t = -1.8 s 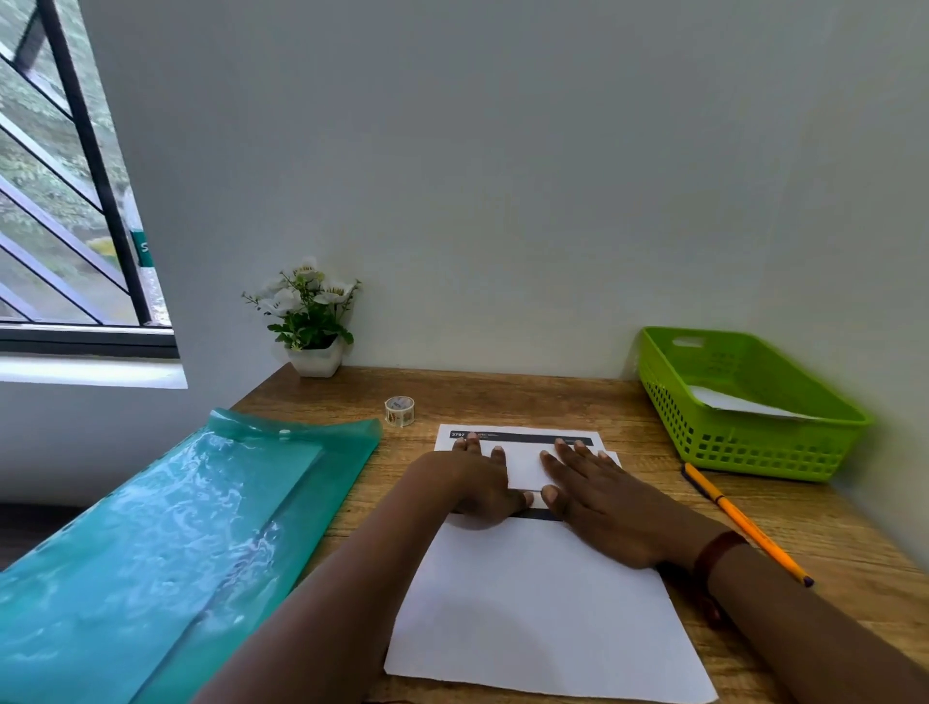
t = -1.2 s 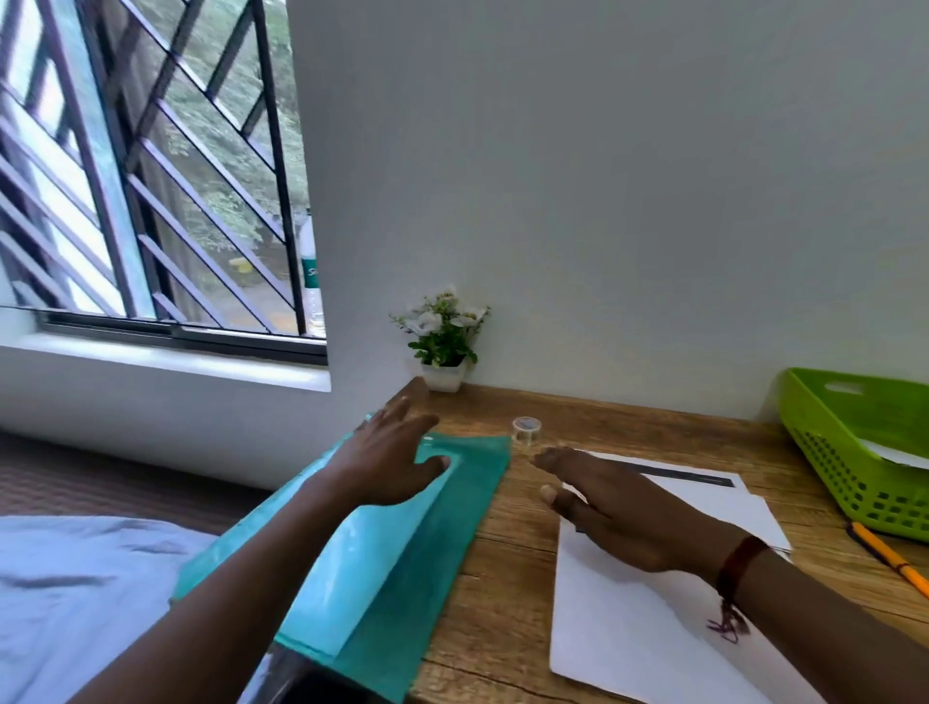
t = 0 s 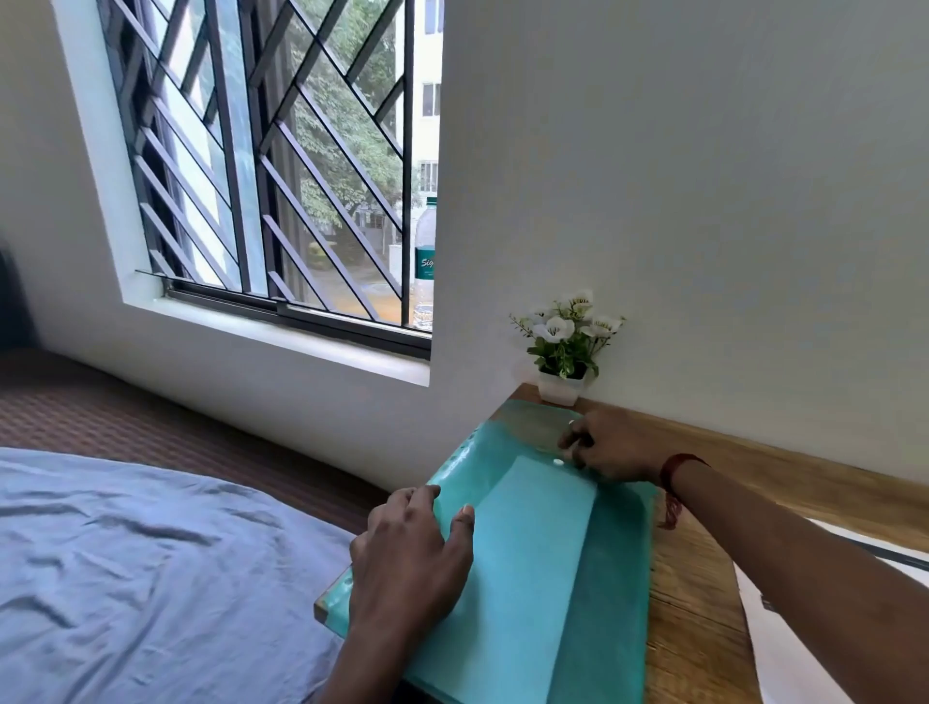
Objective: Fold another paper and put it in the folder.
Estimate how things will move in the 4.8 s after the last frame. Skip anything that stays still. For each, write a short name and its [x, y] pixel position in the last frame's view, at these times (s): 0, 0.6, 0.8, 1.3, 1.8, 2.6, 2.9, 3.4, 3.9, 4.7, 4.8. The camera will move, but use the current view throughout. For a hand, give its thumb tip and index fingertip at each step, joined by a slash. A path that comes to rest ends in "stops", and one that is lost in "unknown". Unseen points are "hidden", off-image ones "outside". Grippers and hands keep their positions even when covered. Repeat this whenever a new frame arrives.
white envelope: [515, 566] [525, 557] [525, 554] [527, 532] [540, 462] [574, 382] [589, 376] [593, 371] [708, 457] [875, 530] [863, 528]
left hand: [463, 496]/[435, 475] [443, 484]/[436, 480] [442, 483]/[435, 480] [448, 489]/[438, 482] [456, 500]/[446, 496] [451, 511]/[447, 499] [451, 512]/[447, 500] [459, 516]/[440, 481] [644, 523]/[616, 407] [821, 593]/[868, 472] [815, 591]/[865, 472]
right hand: [574, 451]/[561, 454] [562, 477]/[560, 468] [562, 469]/[561, 459] [566, 436]/[573, 440] [608, 388]/[585, 379] [618, 300]/[592, 279] [644, 293]/[620, 275] [709, 309]/[705, 293] [804, 434]/[808, 421] outside outside

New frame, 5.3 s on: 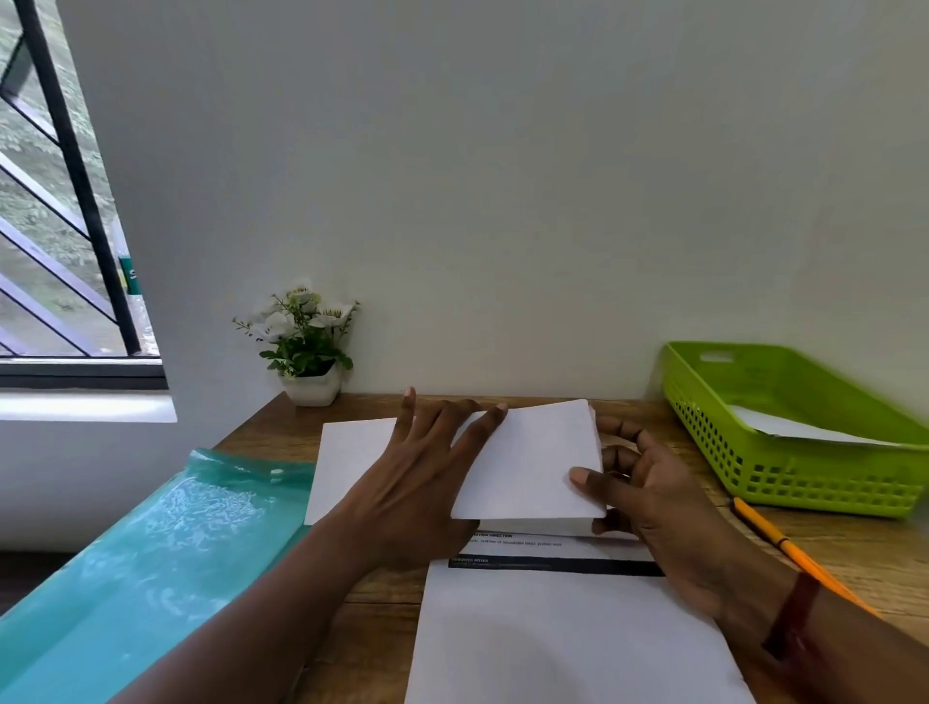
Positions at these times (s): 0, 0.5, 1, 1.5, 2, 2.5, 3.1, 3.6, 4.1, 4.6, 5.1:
white envelope: [464, 467] [465, 466] [488, 451] [463, 440] [459, 445] [474, 439] [473, 452] [413, 431] [407, 438] [393, 437] [396, 440]
folded white paper: [540, 527] [540, 527] [540, 527] [540, 527] [540, 527] [540, 527] [540, 527] [539, 500] [554, 493] [617, 452] [608, 465]
left hand: [486, 523]/[496, 401] [475, 507]/[496, 408] [516, 500]/[500, 379] [494, 497]/[498, 367] [501, 505]/[521, 383] [484, 495]/[496, 383] [486, 510]/[489, 389] [444, 467]/[432, 371] [432, 474]/[425, 372] [418, 472]/[412, 370] [422, 482]/[422, 371]
right hand: [565, 480]/[587, 419] [601, 471]/[572, 439] [599, 437]/[593, 455] [569, 468]/[550, 450] [566, 470]/[568, 476] [595, 438]/[597, 452] [606, 450]/[609, 467] [569, 499]/[574, 442] [577, 489]/[582, 445] [671, 423]/[662, 423] [653, 430]/[643, 438]

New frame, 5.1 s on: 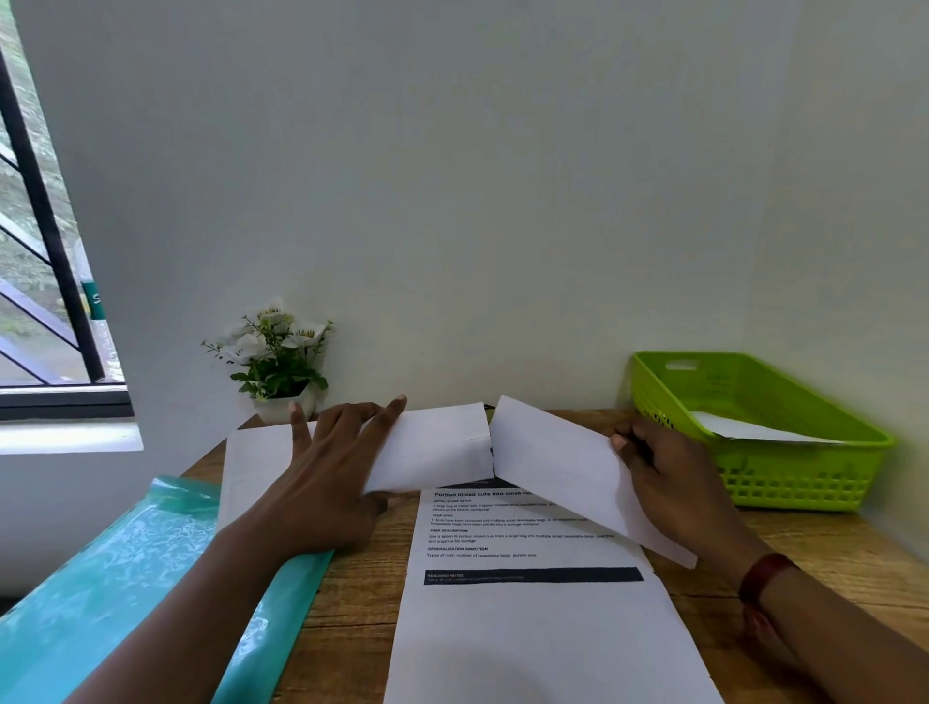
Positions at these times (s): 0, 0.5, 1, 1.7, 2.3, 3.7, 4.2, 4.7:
white envelope: [370, 457] [375, 465] [375, 468] [399, 483] [388, 466] [418, 475] [434, 467] [451, 488]
folded white paper: [584, 475] [586, 481] [578, 485] [570, 505] [561, 457] hidden hidden hidden
left hand: [397, 499]/[395, 388] [407, 506]/[404, 393] [408, 508]/[405, 394] [438, 531]/[443, 412] [424, 506]/[417, 401] [453, 518]/[453, 402] [470, 508]/[457, 396] [515, 531]/[489, 401]
right hand: [619, 437]/[610, 445] [610, 448]/[606, 460] [613, 450]/[606, 462] [585, 463]/[574, 475] [619, 432]/[620, 402] [594, 428]/[555, 414] [567, 432]/[572, 424] [548, 469]/[560, 439]

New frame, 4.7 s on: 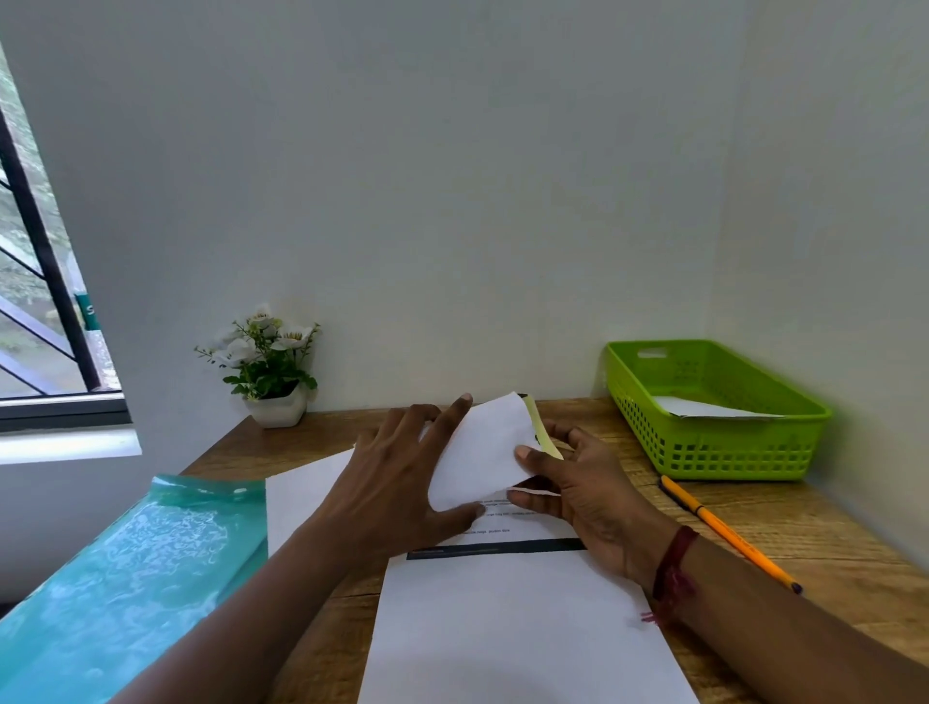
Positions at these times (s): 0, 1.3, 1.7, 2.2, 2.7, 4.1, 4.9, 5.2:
white envelope: [428, 472] [468, 576] [463, 583] [485, 575] [502, 581] [497, 425] [472, 493] [467, 506]
left hand: [485, 506]/[460, 391] [482, 472]/[487, 497] [496, 464]/[489, 474] [485, 440]/[488, 462] [479, 445]/[471, 474] [388, 392]/[391, 384] [411, 476]/[380, 483] [411, 479]/[371, 471]
right hand: [517, 451]/[529, 424] [565, 457]/[567, 435] [551, 463]/[545, 443] [511, 450]/[506, 453] [519, 448]/[518, 441] [558, 439]/[562, 430] [569, 492]/[532, 479] [516, 523]/[510, 481]

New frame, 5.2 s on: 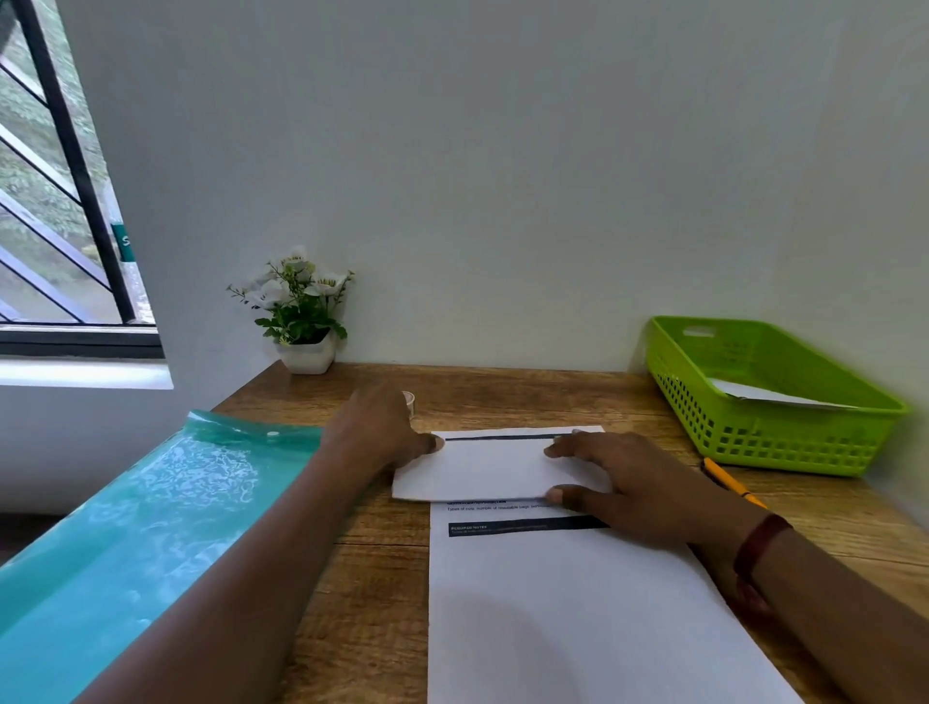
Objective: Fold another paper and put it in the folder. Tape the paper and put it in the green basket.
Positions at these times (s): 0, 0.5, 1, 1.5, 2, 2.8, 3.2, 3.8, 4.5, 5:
white envelope: [505, 469] [505, 471] [531, 476] stops
small patterned tape roll: [408, 402] [408, 402] [408, 402] [408, 402] [408, 402] [407, 406] [492, 401] [553, 410] [550, 415] [546, 413]
left hand: [442, 437]/[402, 425] [477, 425]/[458, 415] [514, 477]/[501, 427] [526, 480]/[500, 431] [480, 421]/[460, 394] [394, 416]/[404, 399] [495, 397]/[496, 398] [556, 438]/[557, 430] [549, 439]/[551, 426] [549, 434]/[547, 424]
right hand: [552, 491]/[545, 448] [526, 482]/[521, 432] [530, 488]/[533, 438] [545, 481]/[562, 434] [560, 454]/[570, 435] [595, 426]/[587, 438] [561, 426]/[556, 412] [560, 419]/[556, 398] [554, 420]/[565, 418] [556, 424]/[562, 433]

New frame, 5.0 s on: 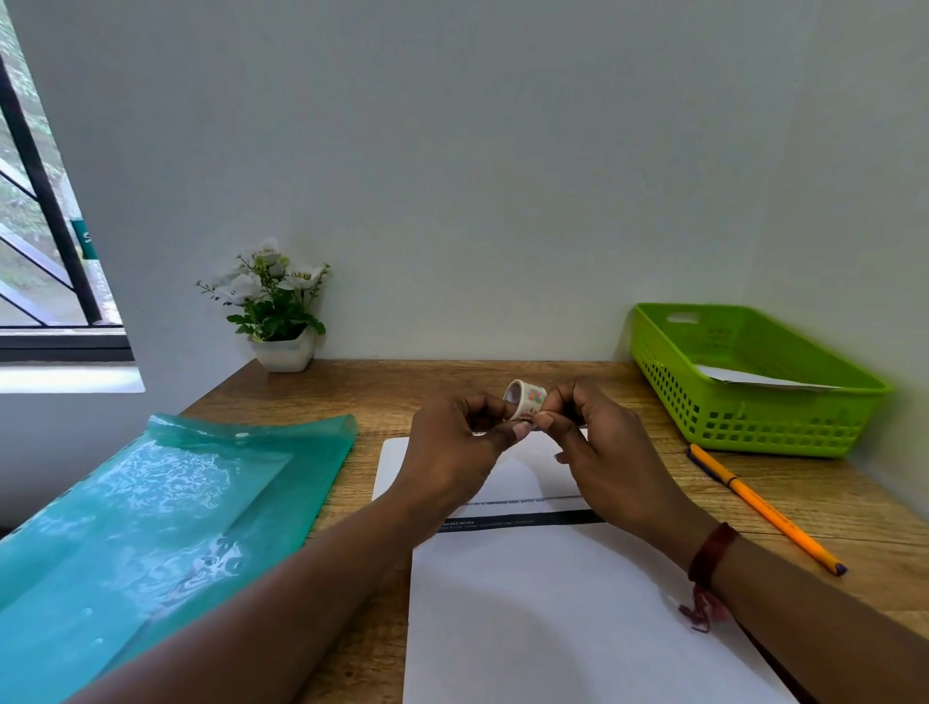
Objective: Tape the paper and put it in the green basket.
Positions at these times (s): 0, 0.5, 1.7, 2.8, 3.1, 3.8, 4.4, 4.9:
small patterned tape roll: [524, 401] [525, 403] [516, 411] [512, 420] [508, 421] [404, 380] [394, 403] [391, 407]
short piece of patterned tape: hidden hidden hidden hidden hidden [554, 392] [583, 395] [620, 415]
left hand: [532, 424]/[530, 414] [536, 421]/[529, 414] [524, 406]/[523, 418] [495, 400]/[505, 425] [492, 398]/[503, 422] [390, 383]/[399, 371] [391, 399]/[397, 379] [580, 426]/[574, 421]
right hand: [539, 414]/[545, 423] [529, 417]/[541, 400] [536, 405]/[542, 409] [539, 413]/[537, 406] [535, 414]/[534, 405] [566, 390]/[571, 381] [595, 385]/[592, 384] [644, 406]/[622, 405]

